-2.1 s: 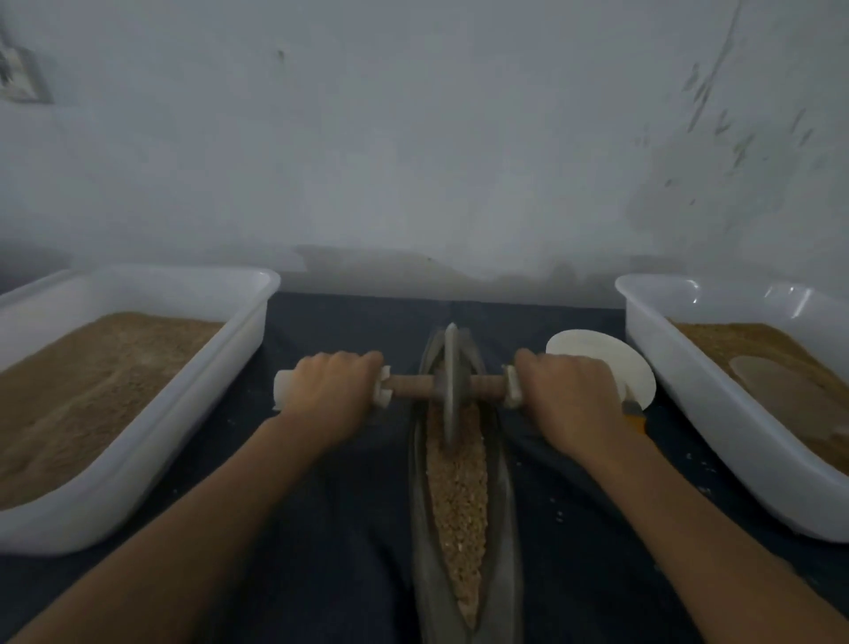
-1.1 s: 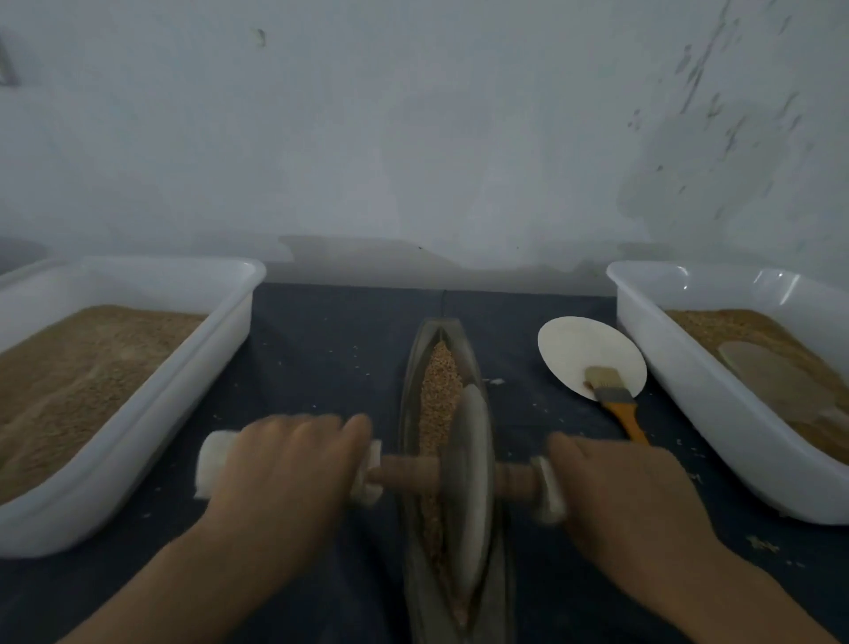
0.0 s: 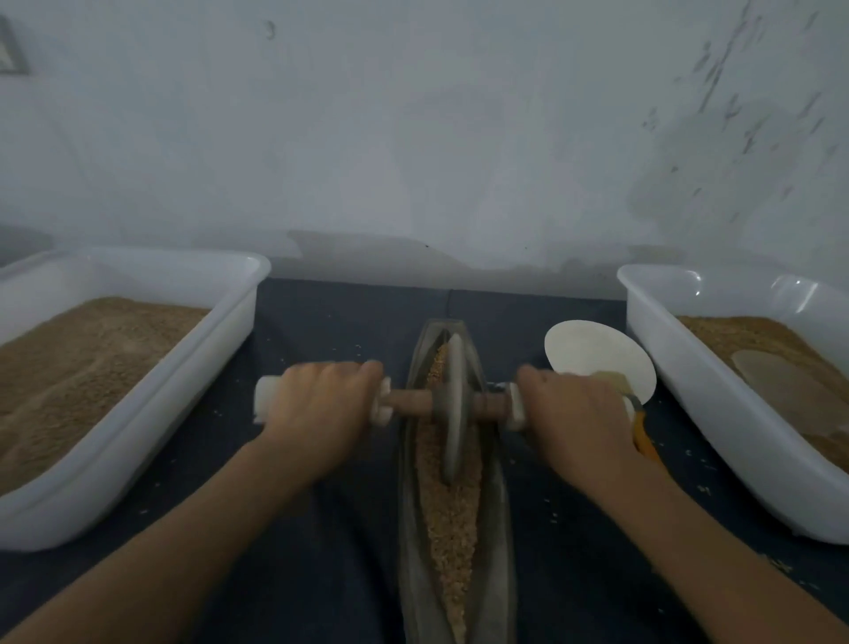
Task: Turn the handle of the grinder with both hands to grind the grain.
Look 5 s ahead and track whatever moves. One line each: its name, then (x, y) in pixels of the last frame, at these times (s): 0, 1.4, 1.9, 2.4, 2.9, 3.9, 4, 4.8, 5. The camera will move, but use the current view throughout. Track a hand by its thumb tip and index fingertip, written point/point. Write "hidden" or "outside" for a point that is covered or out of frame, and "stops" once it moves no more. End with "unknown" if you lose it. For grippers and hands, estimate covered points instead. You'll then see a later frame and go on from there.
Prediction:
metal grinding wheel with wooden handle: (454, 405) (458, 460) (464, 472) (456, 378) (459, 468) (454, 380) (454, 398) (449, 432) (467, 474)
left hand: (376, 402)/(370, 386) (374, 454)/(360, 438) (374, 477)/(359, 449) (377, 380)/(374, 363) (366, 466)/(352, 448) (372, 384)/(370, 369) (370, 402)/(365, 388) (367, 438)/(356, 426) (359, 461)/(344, 453)
right hand: (522, 412)/(529, 397) (559, 514)/(552, 466) (568, 536)/(558, 483) (518, 387)/(526, 374) (552, 494)/(550, 464) (517, 380)/(523, 363) (517, 406)/(526, 390) (543, 445)/(542, 429) (578, 524)/(580, 493)

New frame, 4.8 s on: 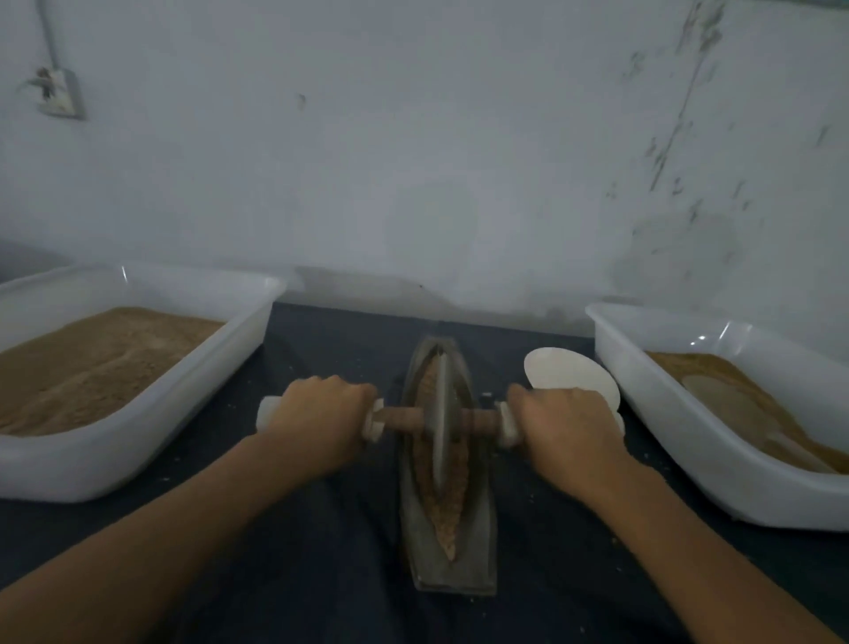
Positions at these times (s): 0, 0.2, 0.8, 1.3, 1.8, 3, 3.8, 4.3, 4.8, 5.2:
metal grinding wheel with wooden handle: (442, 421) (457, 450) (453, 450) (433, 380) (439, 428) (452, 426) (435, 442) (442, 382) (445, 427) (451, 427)
left hand: (369, 426)/(362, 413) (364, 439)/(354, 426) (359, 450)/(350, 434) (377, 381)/(370, 375) (381, 431)/(372, 418) (377, 420)/(379, 404) (362, 445)/(353, 434) (380, 380)/(381, 369) (363, 425)/(366, 411) (369, 421)/(369, 407)
right hand: (521, 436)/(520, 418) (550, 501)/(550, 465) (539, 487)/(538, 458) (500, 379)/(498, 368) (505, 438)/(503, 415) (515, 453)/(518, 430) (522, 465)/(514, 435) (503, 389)/(503, 373) (522, 448)/(521, 426) (519, 453)/(520, 427)

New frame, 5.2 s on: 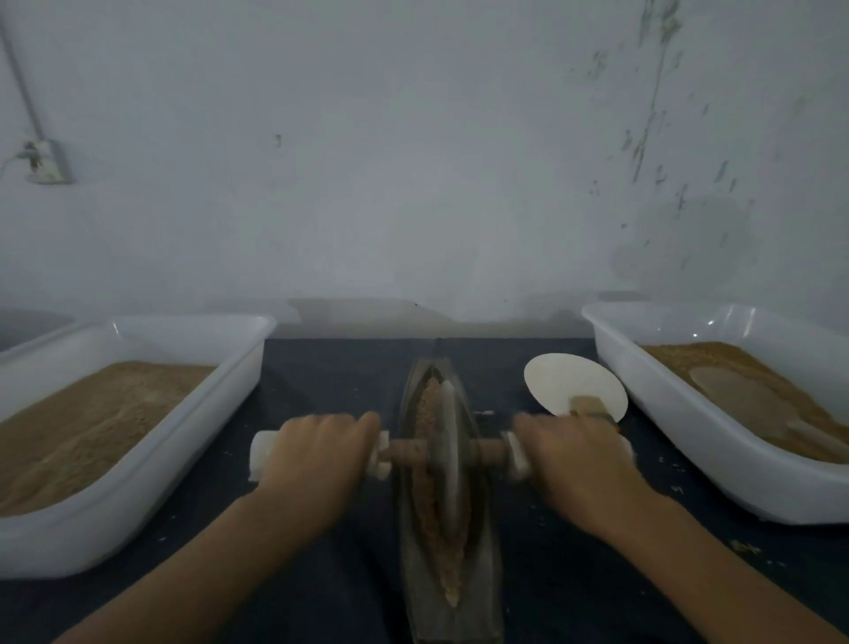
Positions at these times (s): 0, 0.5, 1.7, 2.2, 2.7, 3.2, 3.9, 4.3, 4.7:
metal grinding wheel with wooden handle: (450, 453) (438, 399) (451, 485) (445, 442) (440, 399) (454, 473) (460, 485) (439, 404) (453, 466)
left hand: (365, 456)/(362, 442) (372, 405)/(368, 395) (354, 489)/(340, 479) (373, 444)/(365, 432) (374, 408)/(367, 399) (360, 476)/(349, 461) (361, 485)/(353, 468) (371, 414)/(368, 403) (365, 474)/(357, 453)
right hand: (524, 473)/(521, 445) (507, 400)/(504, 381) (570, 535)/(559, 491) (525, 460)/(528, 438) (512, 396)/(508, 380) (570, 522)/(554, 482) (581, 548)/(575, 503) (510, 397)/(507, 384) (549, 511)/(544, 475)

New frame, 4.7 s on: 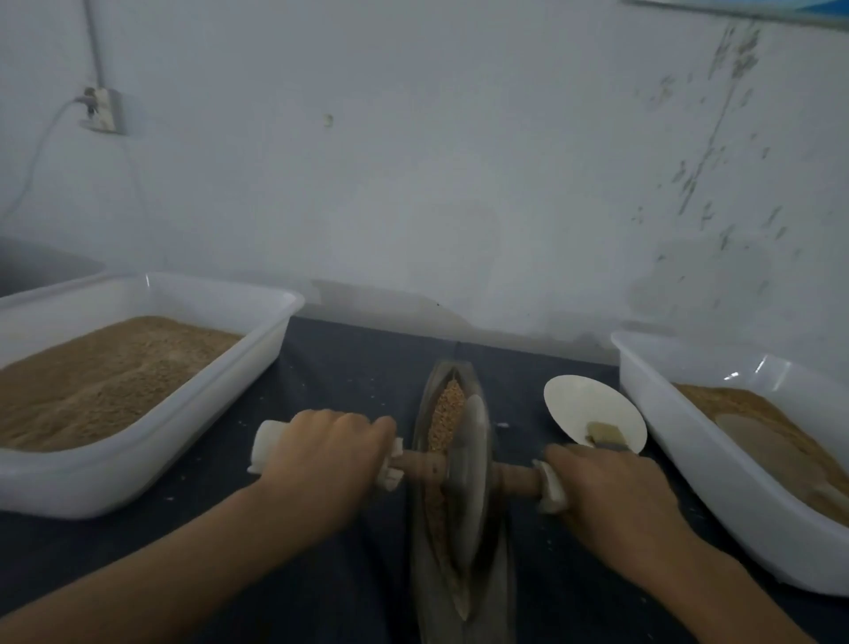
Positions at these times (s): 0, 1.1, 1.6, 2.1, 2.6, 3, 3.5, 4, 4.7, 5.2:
metal grinding wheel with wooden handle: (470, 474) (451, 411) (463, 411) (463, 487) (459, 430) (459, 425) (462, 483) (451, 407) (470, 411) (458, 452)
left hand: (379, 467)/(376, 445) (390, 417)/(384, 405) (395, 403)/(395, 393) (370, 486)/(373, 469) (387, 429)/(391, 414) (387, 419)/(389, 409) (376, 476)/(376, 458) (396, 415)/(391, 405) (401, 395)/(407, 386) (388, 443)/(389, 430)
right hand: (560, 535)/(562, 498) (535, 414)/(530, 399) (526, 418)/(529, 409) (580, 541)/(564, 501) (522, 443)/(522, 424) (521, 433)/(526, 423) (569, 533)/(560, 500) (512, 411)/(515, 397) (516, 416)/(525, 413) (539, 479)/(537, 459)

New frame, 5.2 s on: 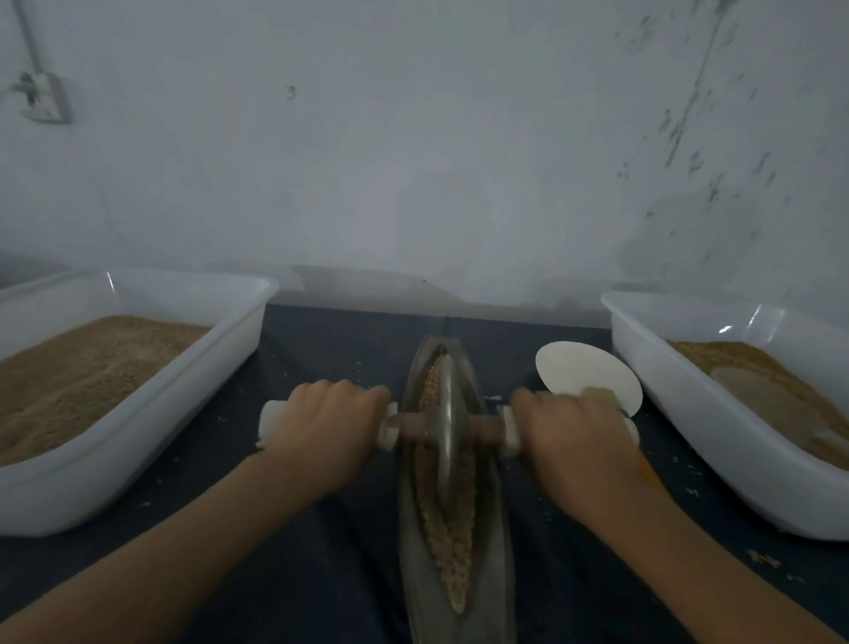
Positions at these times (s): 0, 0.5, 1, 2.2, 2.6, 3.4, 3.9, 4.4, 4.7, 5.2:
metal grinding wheel with wooden handle: (447, 429) (463, 462) (447, 390) (456, 425) (453, 432) (453, 456) (439, 376) (448, 433) (455, 387) (443, 405)
left hand: (374, 426)/(372, 413) (354, 489)/(370, 452) (385, 387)/(384, 378) (377, 420)/(377, 404) (378, 434)/(381, 414) (374, 459)/(372, 436) (384, 382)/(378, 371) (375, 436)/(371, 417) (389, 375)/(391, 364) (378, 408)/(375, 396)
right hand: (533, 450)/(530, 430) (564, 525)/(558, 482) (507, 392)/(511, 377) (516, 433)/(523, 421) (521, 457)/(527, 435) (532, 490)/(531, 460) (506, 373)/(503, 358) (513, 437)/(513, 416) (500, 394)/(510, 383) (507, 410)/(509, 393)

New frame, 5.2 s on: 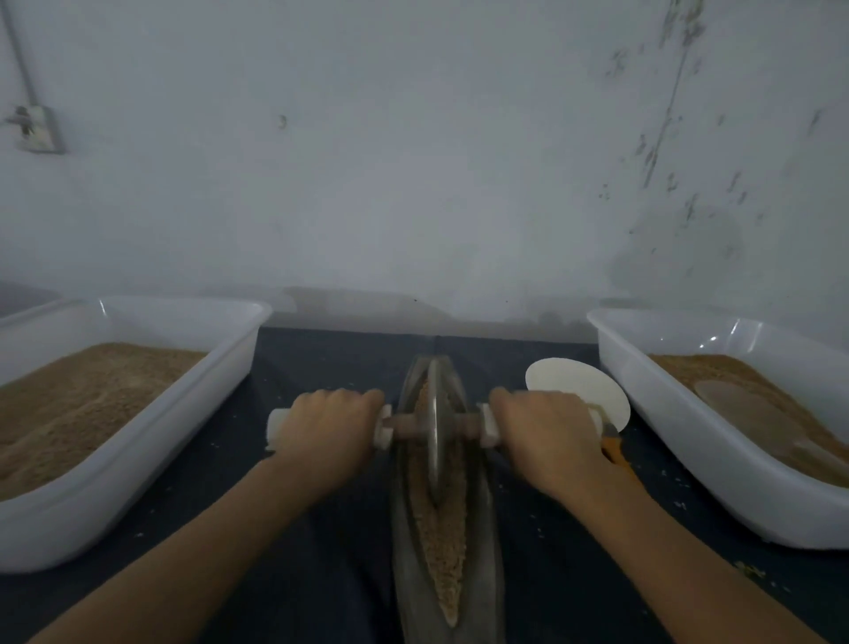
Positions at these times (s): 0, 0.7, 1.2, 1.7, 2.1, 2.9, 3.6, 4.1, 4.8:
metal grinding wheel with wooden handle: (435, 426) (443, 438) (438, 486) (444, 414) (435, 442) (442, 426) (441, 462) (451, 476) (445, 460)
left hand: (372, 431)/(368, 419) (370, 436)/(366, 421) (353, 502)/(342, 484) (375, 418)/(370, 401) (367, 450)/(359, 436) (374, 425)/(369, 413) (365, 469)/(360, 451) (371, 472)/(365, 456) (364, 470)/(356, 450)
right hand: (498, 429)/(499, 413) (507, 442)/(512, 430) (543, 513)/(529, 474) (497, 425)/(505, 412) (506, 440)/(504, 422) (504, 436)/(506, 421) (514, 468)/(512, 447) (526, 511)/(532, 481) (516, 481)/(518, 461)

